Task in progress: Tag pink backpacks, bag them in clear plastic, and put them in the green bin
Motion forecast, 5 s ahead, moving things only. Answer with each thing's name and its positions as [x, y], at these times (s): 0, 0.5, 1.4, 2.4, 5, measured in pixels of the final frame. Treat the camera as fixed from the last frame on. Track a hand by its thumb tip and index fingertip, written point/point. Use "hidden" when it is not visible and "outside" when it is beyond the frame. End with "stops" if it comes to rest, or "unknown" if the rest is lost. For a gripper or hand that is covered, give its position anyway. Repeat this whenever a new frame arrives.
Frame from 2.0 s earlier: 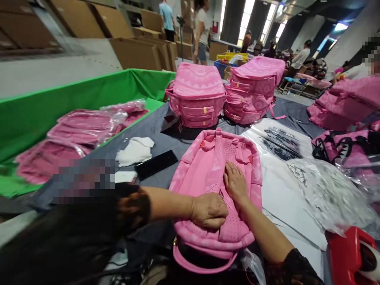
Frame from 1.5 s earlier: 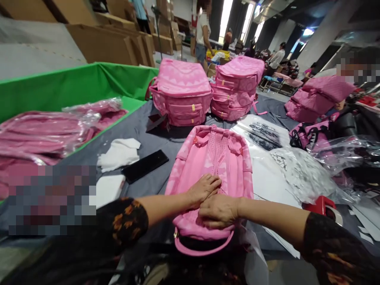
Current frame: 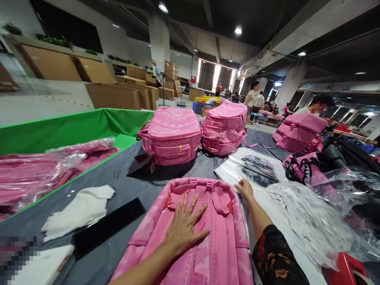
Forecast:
pink backpack: [190, 237] [191, 235] [189, 275] [190, 275] [202, 202]
clear plastic bag: [252, 170] [249, 165] [227, 209] [207, 230] [232, 231]
left hand: [207, 229]/[206, 203] [208, 227]/[207, 203] outside [169, 274]/[174, 253] unknown
right hand: [236, 183]/[238, 183] [249, 163]/[250, 169] [208, 261]/[213, 252] [234, 203]/[234, 214] outside

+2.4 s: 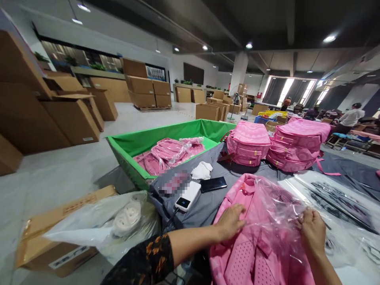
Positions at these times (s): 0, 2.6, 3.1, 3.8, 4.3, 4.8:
pink backpack: [258, 236] [266, 200] stops
clear plastic bag: [276, 214] [298, 229] [257, 224] [265, 211] stops
right hand: [304, 203]/[301, 216] outside outside [328, 276]/[325, 275] outside outside

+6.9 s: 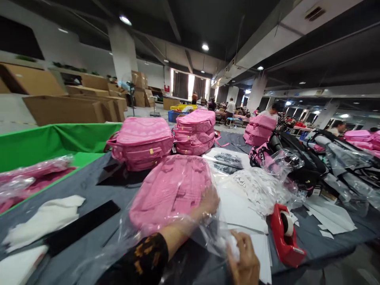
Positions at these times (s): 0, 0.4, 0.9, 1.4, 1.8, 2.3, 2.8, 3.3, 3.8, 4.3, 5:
clear plastic bag: [171, 210] [175, 215] [165, 223] [176, 226] [174, 222] [168, 220] [171, 204] stops
left hand: [229, 202]/[230, 193] outside/[130, 279] outside unknown
right hand: [230, 241]/[229, 230] [233, 264]/[237, 266] [241, 279]/[246, 283] [237, 251]/[239, 261] [231, 248]/[238, 259] [240, 272]/[237, 264] [231, 223]/[231, 227] [233, 222]/[232, 225] [229, 221]/[231, 227] [297, 232]/[302, 241] [301, 249]/[310, 266]

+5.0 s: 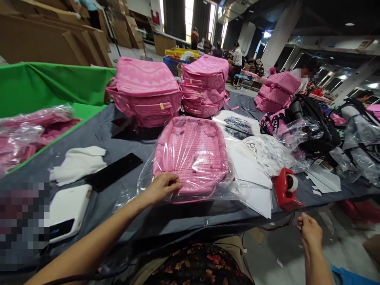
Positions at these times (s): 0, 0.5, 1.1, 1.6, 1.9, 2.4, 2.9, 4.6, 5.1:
pink backpack: [191, 157] [189, 156] [188, 155] [193, 156] [193, 156] [194, 156] [194, 156] [204, 158] [202, 152]
clear plastic bag: [190, 162] [190, 162] [191, 161] [195, 161] [195, 161] [195, 161] [195, 161] [205, 165] [203, 156]
left hand: [184, 184]/[175, 191] [184, 183]/[175, 190] [184, 182]/[173, 189] [170, 188]/[169, 185] [161, 183]/[161, 184] [163, 181]/[162, 184] [163, 181]/[163, 183] [161, 158]/[159, 160] [161, 181]/[159, 152]
right hand: [300, 205]/[303, 215] [216, 191]/[225, 191] [213, 173]/[215, 169] [208, 199]/[201, 184] [238, 185]/[236, 173] [299, 194]/[300, 203] unknown

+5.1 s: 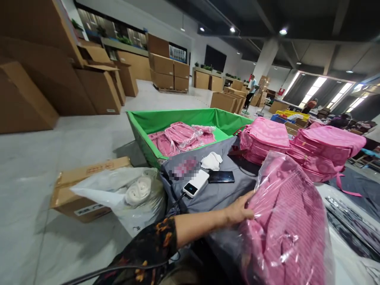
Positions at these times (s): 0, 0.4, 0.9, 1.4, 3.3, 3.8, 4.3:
pink backpack: [288, 222] [227, 121] [190, 136] stops
clear plastic bag: [285, 226] [223, 124] [190, 136] stops
pink backpack: [266, 136] [266, 136] [266, 136] [266, 136] hidden hidden [254, 232]

